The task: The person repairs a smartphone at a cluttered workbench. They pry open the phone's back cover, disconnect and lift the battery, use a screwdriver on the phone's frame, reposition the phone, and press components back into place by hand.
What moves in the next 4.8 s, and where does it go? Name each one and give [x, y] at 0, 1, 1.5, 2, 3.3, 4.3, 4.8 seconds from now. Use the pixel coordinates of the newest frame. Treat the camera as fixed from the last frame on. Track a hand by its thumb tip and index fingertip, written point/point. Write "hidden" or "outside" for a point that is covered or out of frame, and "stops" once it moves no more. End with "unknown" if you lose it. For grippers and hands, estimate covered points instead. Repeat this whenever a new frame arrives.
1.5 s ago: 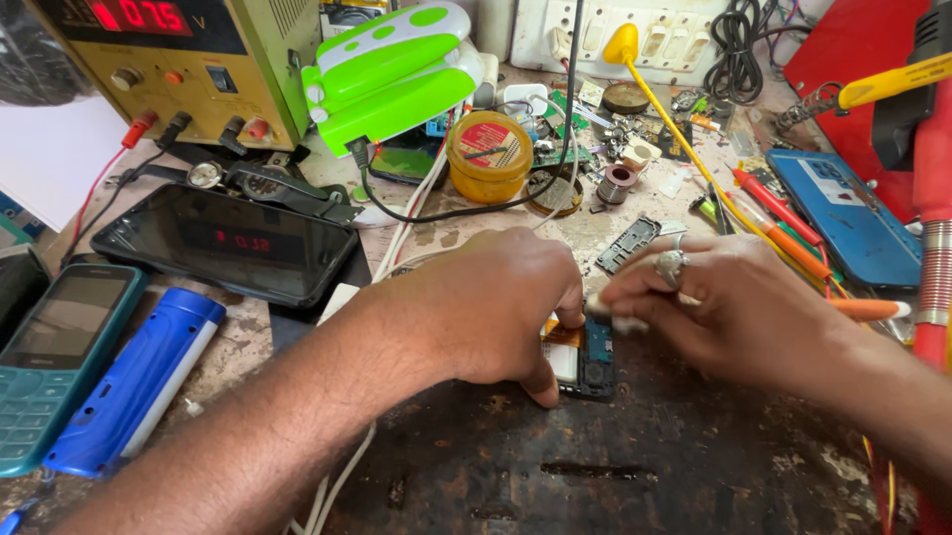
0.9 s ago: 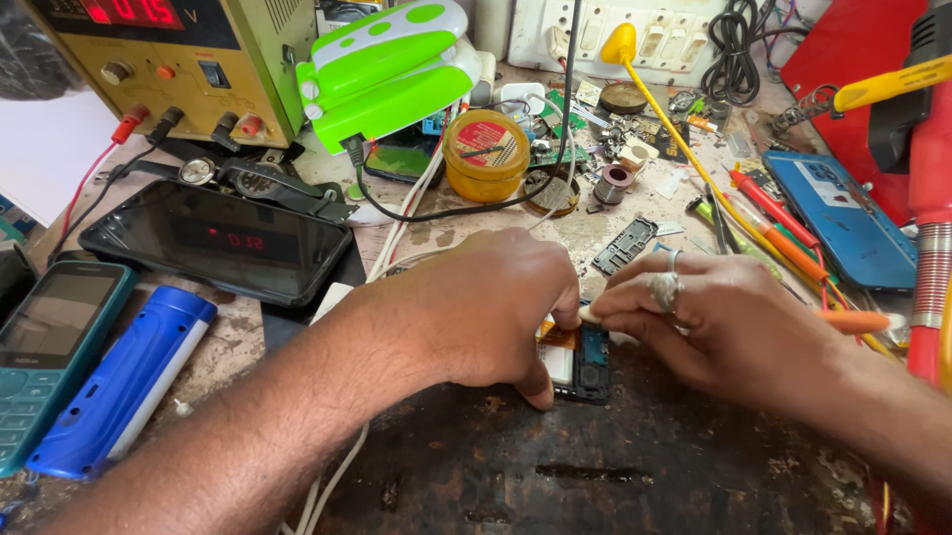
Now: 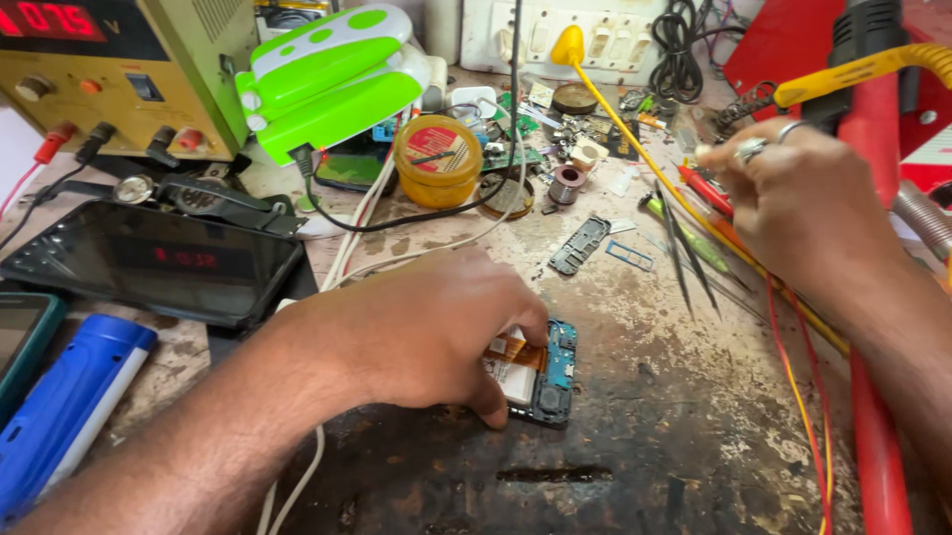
orange and white toothbrush: [720, 220] [750, 330] [768, 330] [763, 318] [721, 234] stops
left hand: [494, 429]/[543, 357] [493, 425]/[535, 354] [493, 425]/[542, 352] [495, 425]/[540, 354] [502, 420]/[542, 339] [507, 420]/[545, 330] [507, 418]/[545, 329]
right hand: [719, 177]/[703, 159] [628, 234]/[632, 214] [632, 235]/[650, 222] [639, 238]/[653, 228] [604, 318]/[582, 289] [599, 330]/[584, 309] [590, 337]/[572, 311]

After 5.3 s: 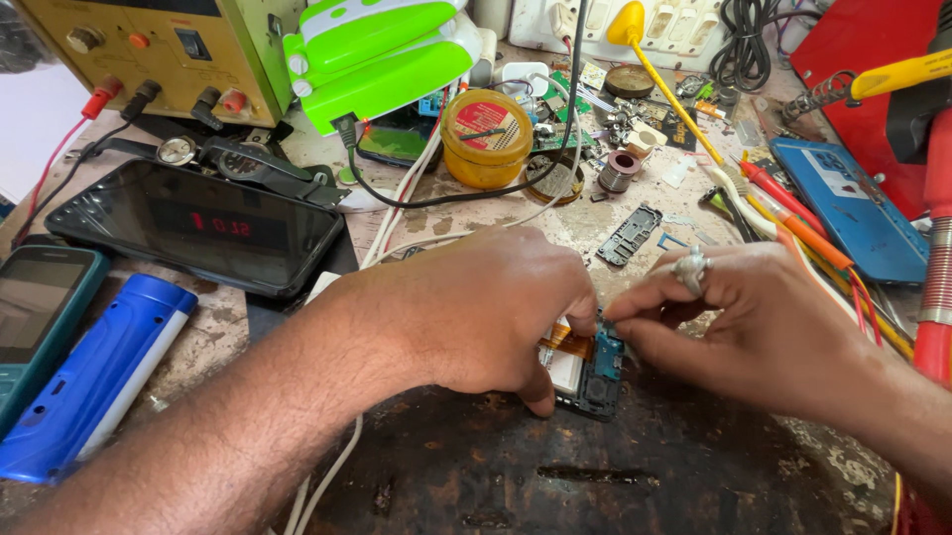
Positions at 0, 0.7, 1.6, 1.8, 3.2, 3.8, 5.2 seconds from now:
left hand: [538, 413]/[579, 323] [537, 415]/[582, 325] [537, 416]/[583, 325] [537, 414]/[582, 326] [539, 417]/[581, 328] [538, 416]/[573, 330] [535, 420]/[593, 347]
right hand: [621, 330]/[603, 306] [631, 323]/[617, 306] [637, 332]/[615, 308] [637, 335]/[615, 310] [631, 334]/[611, 309] [632, 340]/[610, 315] [673, 326]/[635, 320]

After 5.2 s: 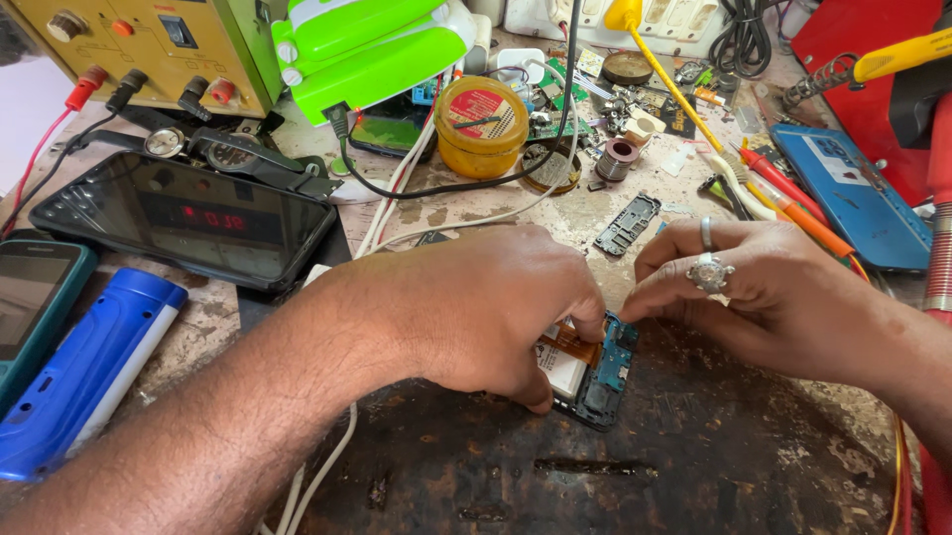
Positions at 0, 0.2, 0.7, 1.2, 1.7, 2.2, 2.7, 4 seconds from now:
right hand: [672, 316]/[634, 311] [660, 314]/[628, 311] [658, 318]/[626, 315] [658, 316]/[629, 311] [657, 318]/[628, 313] [669, 329]/[648, 313] [651, 334]/[638, 300] [626, 337]/[630, 336]

